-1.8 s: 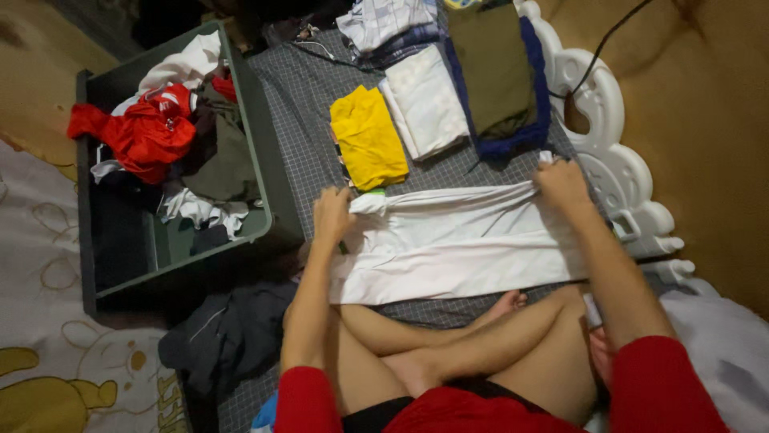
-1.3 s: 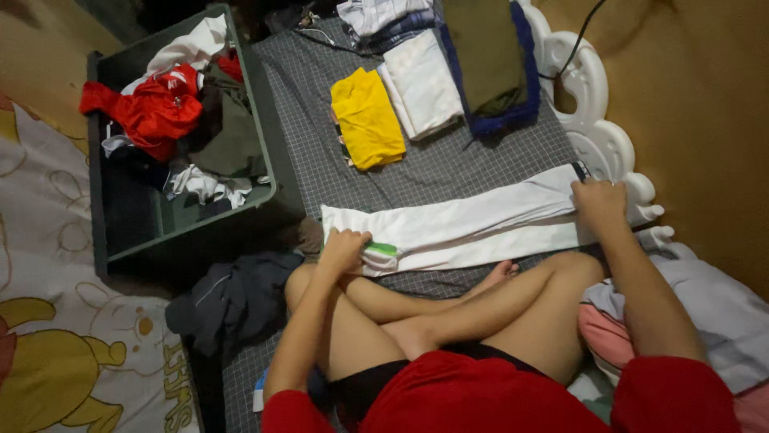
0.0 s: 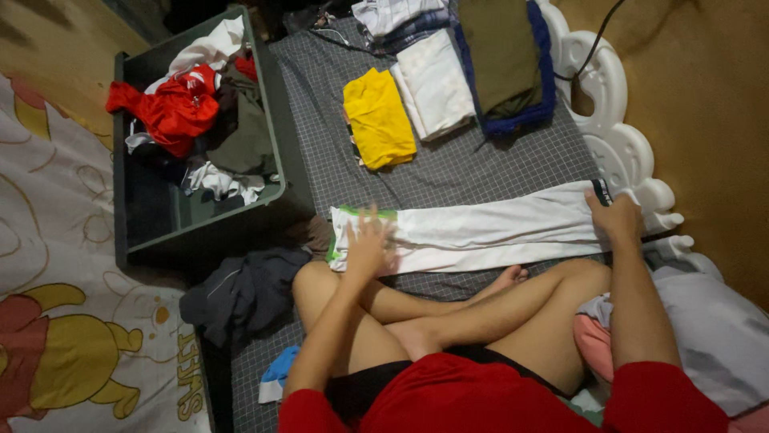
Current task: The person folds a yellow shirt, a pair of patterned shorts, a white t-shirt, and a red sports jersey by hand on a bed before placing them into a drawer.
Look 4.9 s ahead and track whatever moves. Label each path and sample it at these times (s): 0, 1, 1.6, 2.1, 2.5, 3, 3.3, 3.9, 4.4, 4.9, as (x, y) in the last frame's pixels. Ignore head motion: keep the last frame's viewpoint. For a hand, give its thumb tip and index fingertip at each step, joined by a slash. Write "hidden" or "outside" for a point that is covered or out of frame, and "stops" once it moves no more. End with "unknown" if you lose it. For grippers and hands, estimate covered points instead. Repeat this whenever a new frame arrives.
white shirt with green trim: (481, 231) (490, 218) (455, 219) (455, 217) (427, 219) (425, 225) (424, 224) (436, 226) (434, 227) (441, 218)
left hand: (393, 253)/(390, 222) (403, 257)/(412, 220) (507, 220)/(487, 208) (501, 235)/(505, 210) (504, 206)/(503, 209) (465, 214)/(447, 198) (495, 251)/(475, 209) (460, 241)/(464, 235) (462, 256)/(432, 226) (453, 251)/(448, 232)
right hand: (585, 194)/(615, 205) (618, 181)/(649, 176) (556, 222)/(572, 212) (553, 228)/(569, 214) (506, 229)/(505, 209) (494, 226)/(506, 214) (483, 224)/(503, 216) (486, 212)/(493, 190) (466, 207)/(479, 184) (491, 225)/(492, 193)

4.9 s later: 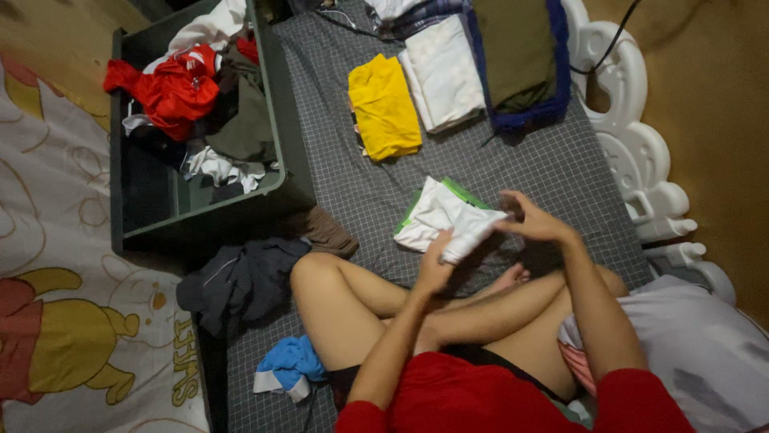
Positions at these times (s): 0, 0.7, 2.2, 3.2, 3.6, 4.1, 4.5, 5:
white shirt with green trim: (447, 219) (433, 235) (387, 103) (384, 75) stops
red sports jersey: (169, 93) (169, 93) (169, 93) (169, 93) (169, 93) (169, 93) (179, 70) (209, 101)
left hand: (457, 253)/(454, 233) (402, 237)/(406, 244) (387, 71)/(385, 65) (390, 66)/(371, 39) (294, 111)/(287, 100) (226, 156)/(229, 173) (223, 157)/(230, 173) (235, 145)/(209, 136)
right hand: (499, 228)/(501, 195) (451, 211)/(459, 215) (464, 179)/(461, 189) (467, 174)/(461, 190) (465, 174)/(462, 186) (239, 97)/(238, 86) (201, 90)/(190, 89) (167, 30)/(160, 25)

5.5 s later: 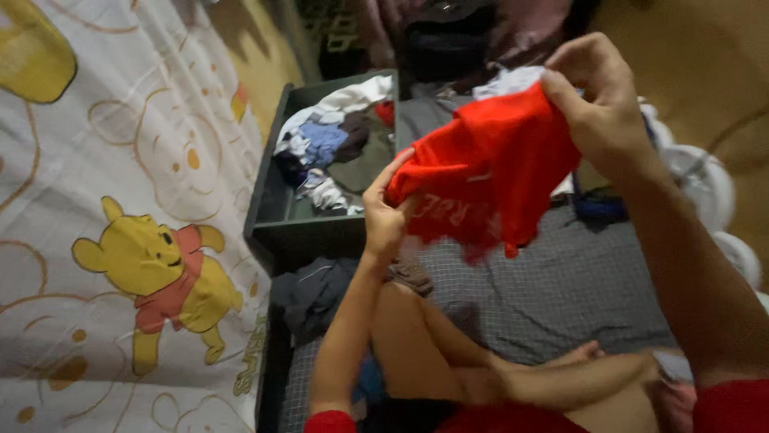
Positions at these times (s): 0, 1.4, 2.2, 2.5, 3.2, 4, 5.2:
red sports jersey: (487, 168) (628, 334) (595, 241) (560, 256) (498, 334) (486, 289) (501, 293)
left hand: (426, 191)/(411, 151) (531, 295)/(523, 272) (475, 243)/(466, 217) (433, 186)/(436, 174) (331, 395)/(339, 385) (372, 277)/(349, 269) (340, 277)/(336, 279)
right hand: (543, 72)/(553, 67) outside outside outside (654, 404)/(665, 390) (605, 306)/(612, 288) (687, 274)/(696, 276)

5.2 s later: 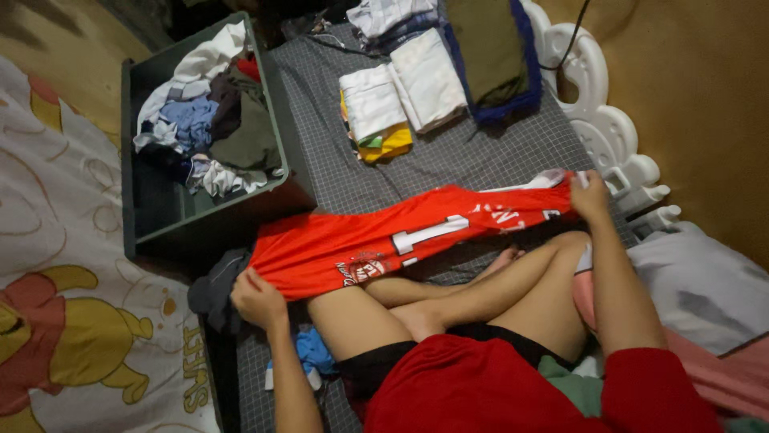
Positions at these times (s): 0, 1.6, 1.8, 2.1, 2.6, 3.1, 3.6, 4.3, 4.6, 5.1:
red sports jersey: (415, 238) (396, 108) (456, 74) (594, 76) (581, 95) (511, 109) (506, 145) (491, 196) (480, 201) (448, 89)
left hand: (249, 268)/(249, 273) outside unknown
right hand: (570, 174)/(579, 173) (609, 43)/outside (621, 38)/(592, 5) (660, 26)/(622, 12) outside outside outside (710, 53)/(668, 48) (611, 138)/(586, 106) outside

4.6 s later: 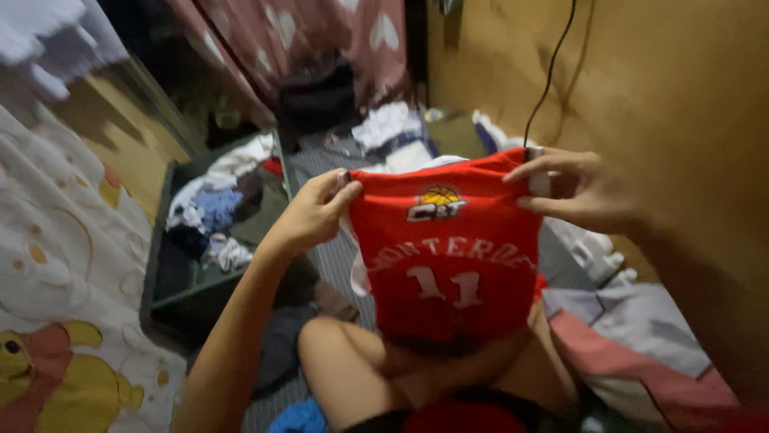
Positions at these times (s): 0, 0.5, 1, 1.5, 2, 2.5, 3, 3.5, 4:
red sports jersey: (447, 253) (422, 180) (388, 224) (400, 342) (404, 339) (407, 332) (405, 263) (412, 180) (428, 202)
left hand: (359, 185)/(362, 195) (329, 86)/(333, 74) (251, 290)/(261, 274) outside (377, 395)/(364, 386) (349, 314)/(340, 315) (277, 249)/(282, 238) (206, 146)/(219, 143) (226, 185)/(214, 174)
right hand: (529, 206)/(509, 186) (501, 99)/(480, 74) (530, 241)/(505, 230) outside (490, 319)/(493, 315) (472, 334)/(476, 334) (543, 200)/(533, 200) (643, 83)/(621, 90) (668, 82)/(648, 96)

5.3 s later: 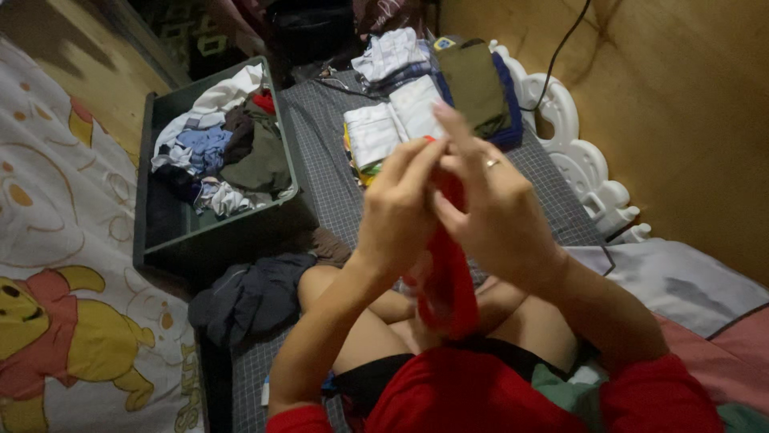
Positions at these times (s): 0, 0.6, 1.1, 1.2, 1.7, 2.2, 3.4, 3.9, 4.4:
red sports jersey: (447, 265) (390, 205) (417, 195) (422, 182) (424, 140) (424, 211) (426, 204) (432, 227) (432, 224)
left hand: (434, 180)/(441, 142) (376, 175)/(388, 153) (308, 137)/(311, 123) (321, 132)/(324, 119) (363, 182)/(367, 177) (388, 253)/(392, 251) (407, 269)/(412, 232) (398, 260)/(399, 251) (400, 232)/(393, 230)
right hand: (433, 194)/(443, 134) (454, 231)/(440, 203) (501, 162)/(496, 158) (487, 138)/(487, 133) (494, 161)/(495, 143) (481, 239)/(480, 241) (461, 258)/(438, 228) (470, 246)/(470, 241) (471, 225)/(479, 233)

